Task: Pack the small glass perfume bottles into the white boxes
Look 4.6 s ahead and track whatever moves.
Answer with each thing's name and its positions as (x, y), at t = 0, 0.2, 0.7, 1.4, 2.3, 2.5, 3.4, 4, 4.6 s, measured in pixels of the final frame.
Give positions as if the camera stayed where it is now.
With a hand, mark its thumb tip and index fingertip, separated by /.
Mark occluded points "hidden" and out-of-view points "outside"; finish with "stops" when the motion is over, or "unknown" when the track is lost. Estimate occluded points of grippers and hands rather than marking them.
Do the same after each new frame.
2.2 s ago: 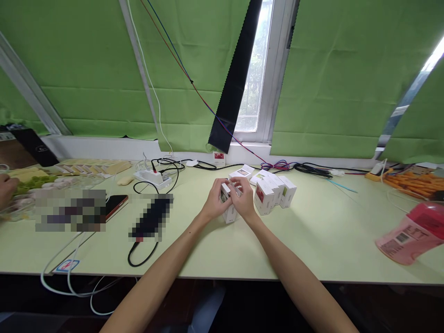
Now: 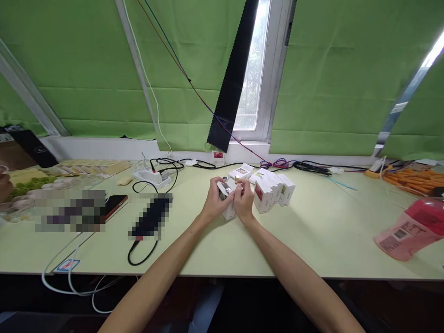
left hand: (232, 192)/(224, 182) (234, 192)/(221, 182) (232, 191)/(219, 184) (231, 192)/(218, 185) (231, 196)/(224, 185) (231, 195)/(224, 185) (220, 190)/(223, 191) (229, 189)/(226, 183) (231, 190)/(227, 180)
right hand: (240, 184)/(236, 185) (241, 186)/(236, 184) (239, 183)/(233, 185) (241, 183)/(236, 181) (240, 184)/(236, 182) (239, 185)/(235, 183) (240, 185)/(235, 184) (241, 184)/(236, 184) (237, 184)/(225, 188)

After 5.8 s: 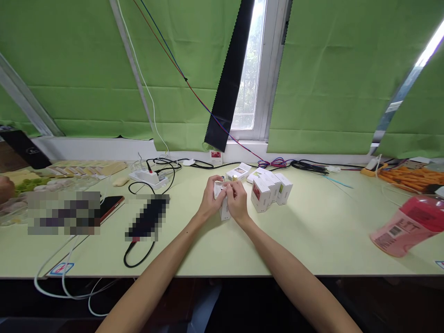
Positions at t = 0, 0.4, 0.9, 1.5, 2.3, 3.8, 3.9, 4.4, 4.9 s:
left hand: (225, 188)/(222, 180) (225, 186)/(223, 179) (225, 186)/(226, 180) (228, 188)/(230, 183) (230, 187)/(231, 183) (231, 188)/(231, 183) (231, 188)/(231, 183) (227, 186)/(229, 182) (223, 186)/(227, 180)

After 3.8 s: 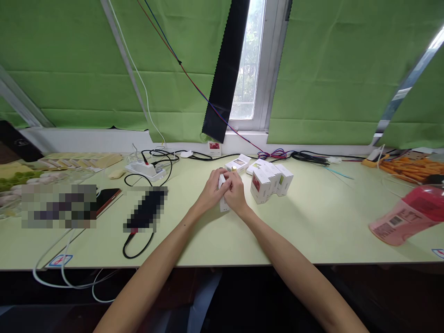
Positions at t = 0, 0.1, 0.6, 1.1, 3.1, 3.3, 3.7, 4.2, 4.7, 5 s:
left hand: (229, 179)/(230, 175) (229, 179)/(230, 175) (225, 178)/(228, 173) (221, 178)/(225, 172) (215, 176)/(222, 170) (215, 177)/(222, 170) (215, 177)/(223, 170) (216, 178)/(223, 170) stops

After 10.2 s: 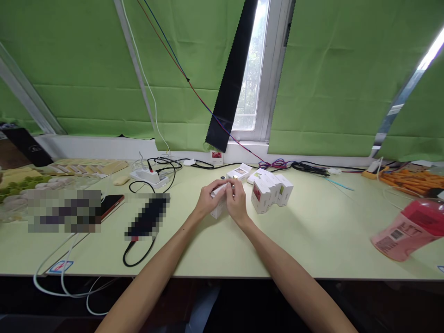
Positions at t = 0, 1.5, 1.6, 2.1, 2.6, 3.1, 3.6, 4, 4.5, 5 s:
left hand: (226, 188)/(229, 183) (225, 186)/(229, 184) (225, 186)/(229, 185) (224, 186)/(227, 185) (222, 184)/(224, 186) (219, 182)/(221, 183) (219, 182)/(221, 184) (221, 183)/(223, 184) stops

